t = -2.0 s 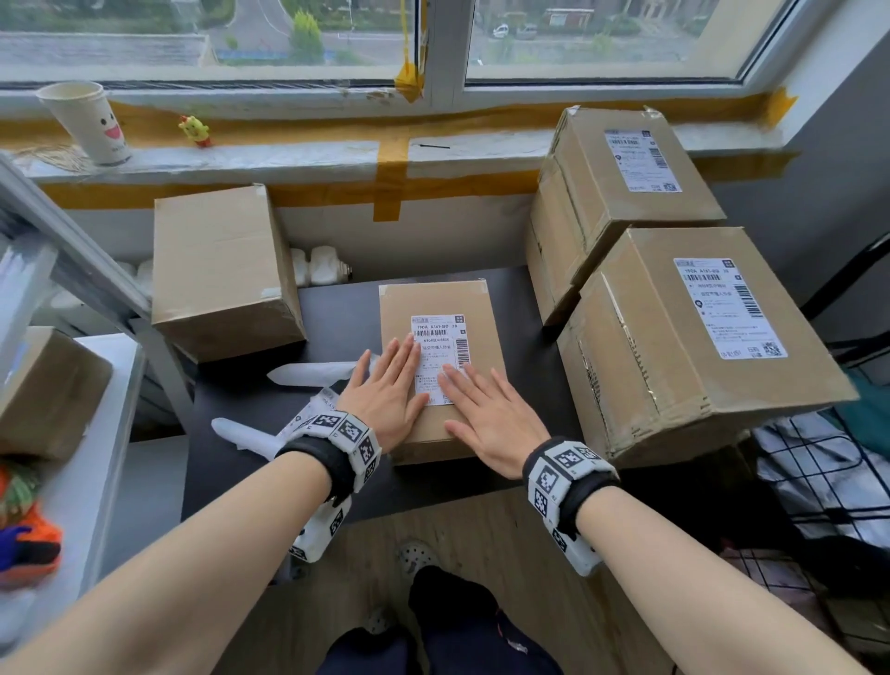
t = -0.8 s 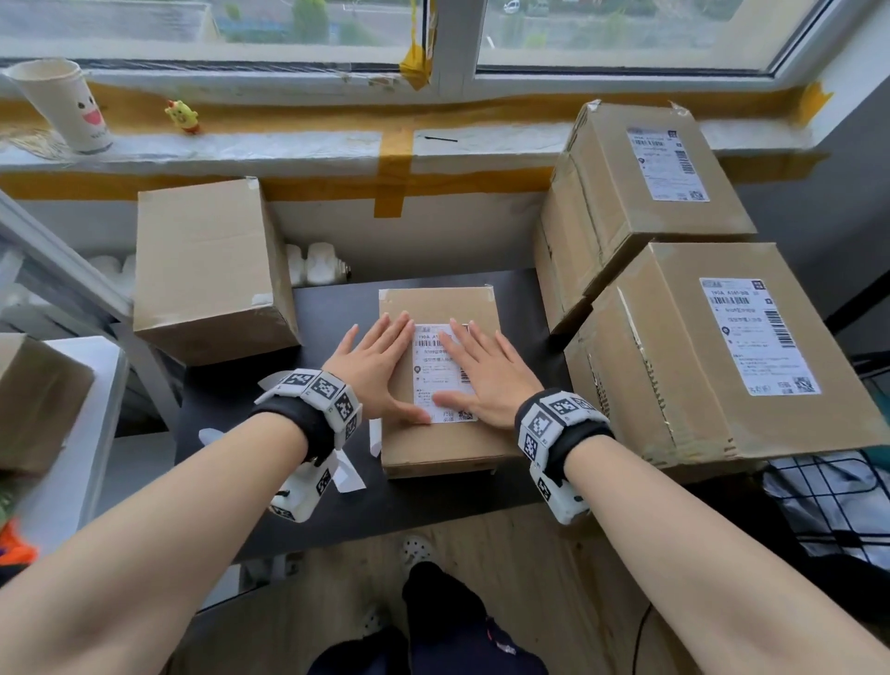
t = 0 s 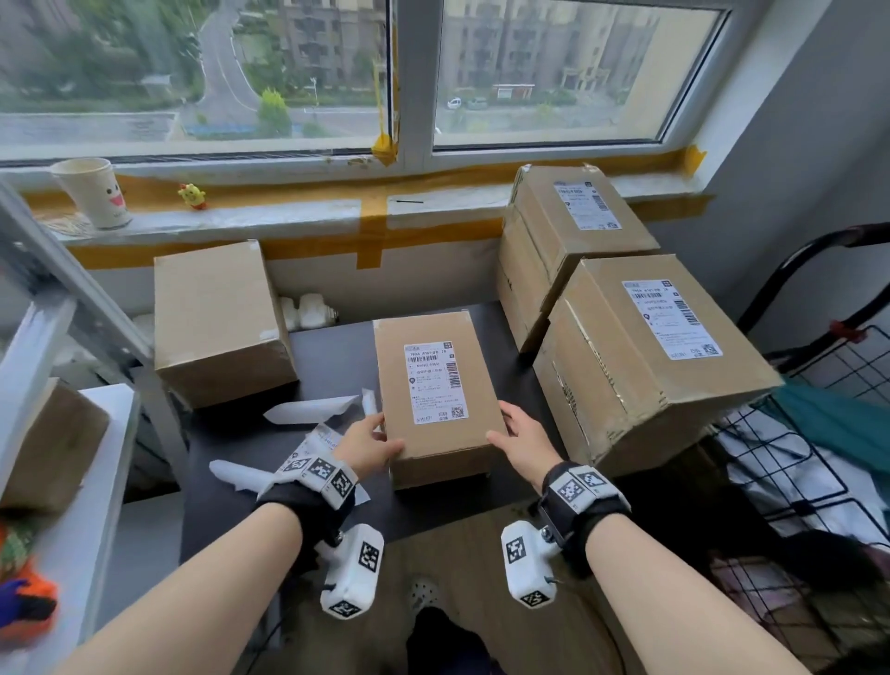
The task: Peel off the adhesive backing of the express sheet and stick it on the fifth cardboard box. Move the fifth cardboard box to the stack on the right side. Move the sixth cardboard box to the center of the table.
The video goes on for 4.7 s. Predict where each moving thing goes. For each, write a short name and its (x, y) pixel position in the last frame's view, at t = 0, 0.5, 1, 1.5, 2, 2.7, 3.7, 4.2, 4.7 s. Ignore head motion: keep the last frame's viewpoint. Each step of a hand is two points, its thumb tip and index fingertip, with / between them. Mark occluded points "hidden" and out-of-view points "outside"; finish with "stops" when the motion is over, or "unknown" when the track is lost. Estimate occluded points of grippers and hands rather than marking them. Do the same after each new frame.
small cardboard box with label: (435, 395) (443, 318) (452, 292) (462, 290) (467, 282) stops
small brown cardboard box: (222, 322) (222, 322) (222, 322) (222, 322) (222, 322) (222, 322) (253, 306) (376, 359) (444, 412)
left hand: (396, 449)/(397, 426) (411, 360)/(402, 329) (431, 310)/(419, 291) (442, 307)/(426, 287) (350, 318)/(347, 311) (166, 379)/(153, 381) (202, 359)/(195, 359) (315, 420)/(313, 385) (389, 464)/(379, 441)
right hand: (489, 435)/(492, 405) (480, 342)/(493, 316) (475, 299)/(502, 282) (489, 298)/(505, 277) (441, 307)/(447, 304) (252, 337)/(257, 313) (290, 329)/(294, 293) (411, 406)/(434, 348) (497, 459)/(506, 402)

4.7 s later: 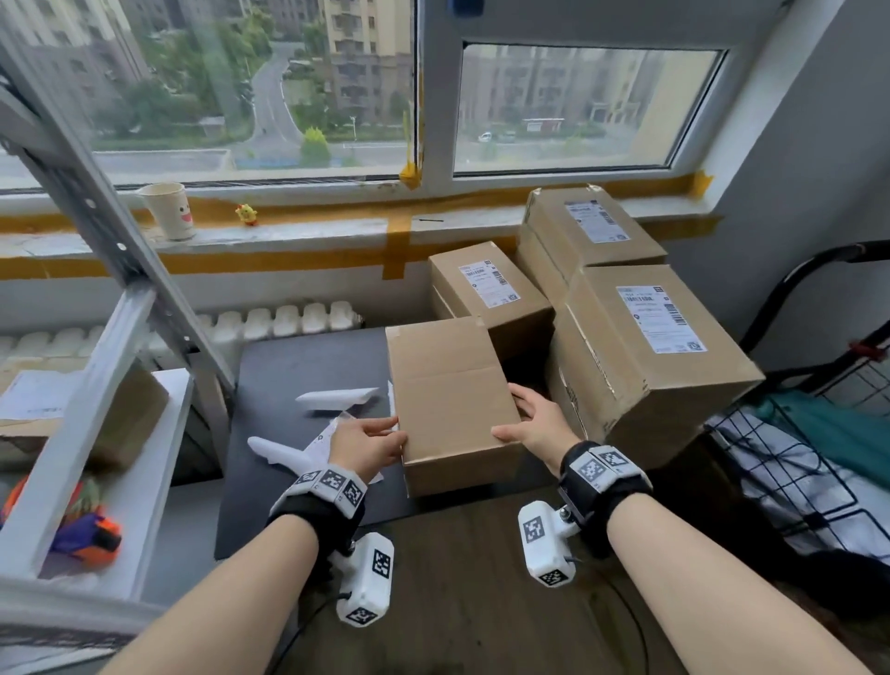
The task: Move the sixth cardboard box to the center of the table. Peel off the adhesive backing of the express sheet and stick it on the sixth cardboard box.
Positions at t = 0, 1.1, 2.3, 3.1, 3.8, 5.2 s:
printed express sheet: (328, 444) (328, 444) (328, 444) (331, 447) (330, 429) (338, 350)
left hand: (400, 439)/(394, 421) (379, 457)/(381, 434) (283, 500)/(299, 457) (291, 485)/(292, 480) (311, 420)/(319, 421) (331, 335)/(335, 330)
right hand: (495, 437)/(507, 390) (471, 421)/(464, 396) (315, 486)/(327, 444) (316, 475)/(321, 476) (324, 406)/(321, 410) (335, 330)/(330, 332)

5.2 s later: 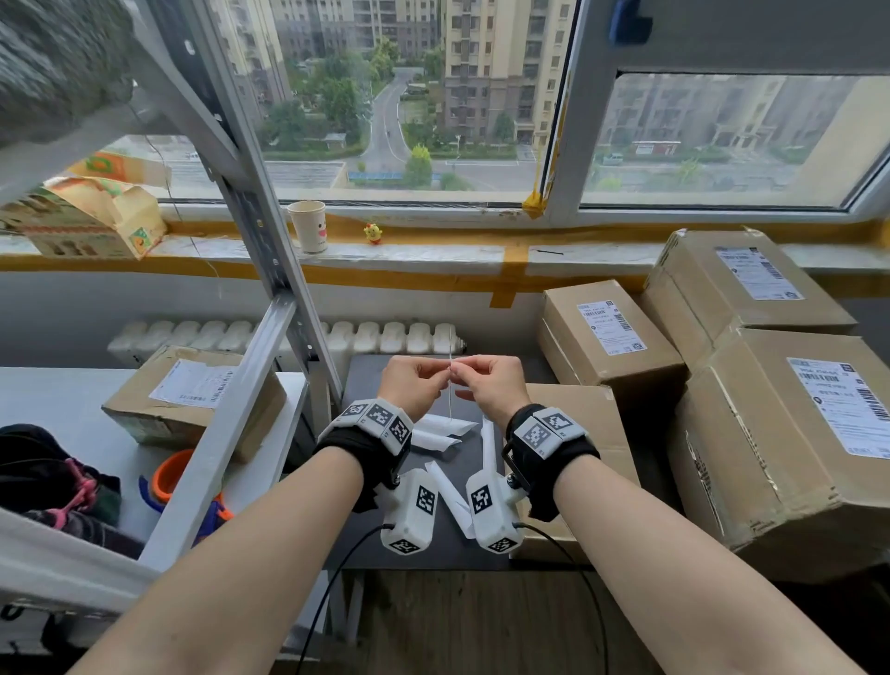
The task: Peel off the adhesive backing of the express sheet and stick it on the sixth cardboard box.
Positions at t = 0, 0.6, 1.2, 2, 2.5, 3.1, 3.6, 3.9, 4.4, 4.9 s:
printed express sheet: (451, 383) (447, 386) (440, 389) (473, 376) (512, 364) (457, 381) (446, 395) (486, 398) (555, 408) (582, 446)
white backing paper: hidden hidden hidden (411, 376) (395, 391) (389, 480) stops
left hand: (450, 370)/(453, 365) (446, 370)/(452, 377) (447, 384)/(444, 386) (379, 380)/(383, 374) (359, 392)/(368, 385) (361, 458)/(368, 453) (400, 395)/(414, 418) (464, 394)/(459, 403) (528, 415)/(527, 423) (556, 452)/(559, 460)
right hand: (455, 366)/(449, 366) (454, 377)/(447, 372) (451, 381)/(445, 386) (517, 373)/(511, 377) (561, 364)/(554, 365) (479, 383)/(472, 386) (472, 404)/(467, 404) (512, 419)/(506, 411) (587, 423)/(589, 424) (602, 452)/(609, 461)

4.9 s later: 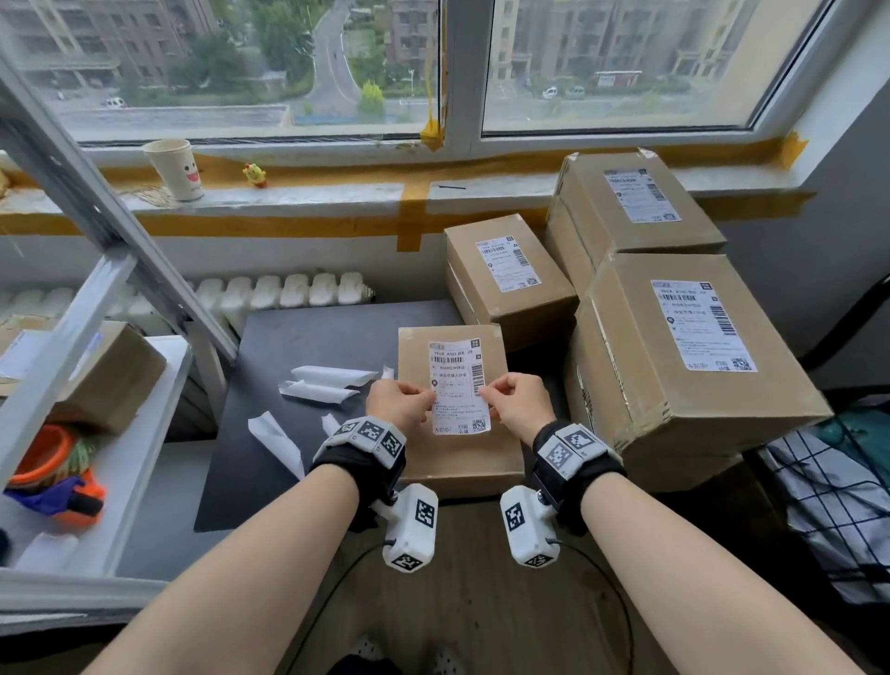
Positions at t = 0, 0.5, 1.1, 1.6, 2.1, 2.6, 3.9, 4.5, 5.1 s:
small brown cardboard box: (458, 406) (458, 406) (458, 406) (458, 406) (458, 406) (458, 406) (450, 405) (425, 380) (398, 286)
printed express sheet: (458, 385) (456, 393) (451, 396) (447, 397) (452, 397) (449, 398) (447, 393) (420, 363) (394, 268)
left hand: (432, 393)/(432, 401) (433, 396)/(435, 404) (424, 397)/(427, 404) (436, 378)/(441, 347) (447, 425)/(430, 358) (446, 426)/(432, 373) (405, 414)/(386, 374) (369, 404)/(374, 382) (352, 308)/(352, 284)
right hand: (478, 389)/(483, 397) (478, 395)/(484, 404) (480, 395)/(485, 405) (452, 383)/(455, 351) (458, 396)/(461, 356) (472, 427)/(473, 384) (487, 419)/(512, 378) (469, 410)/(475, 372) (432, 313)/(442, 283)

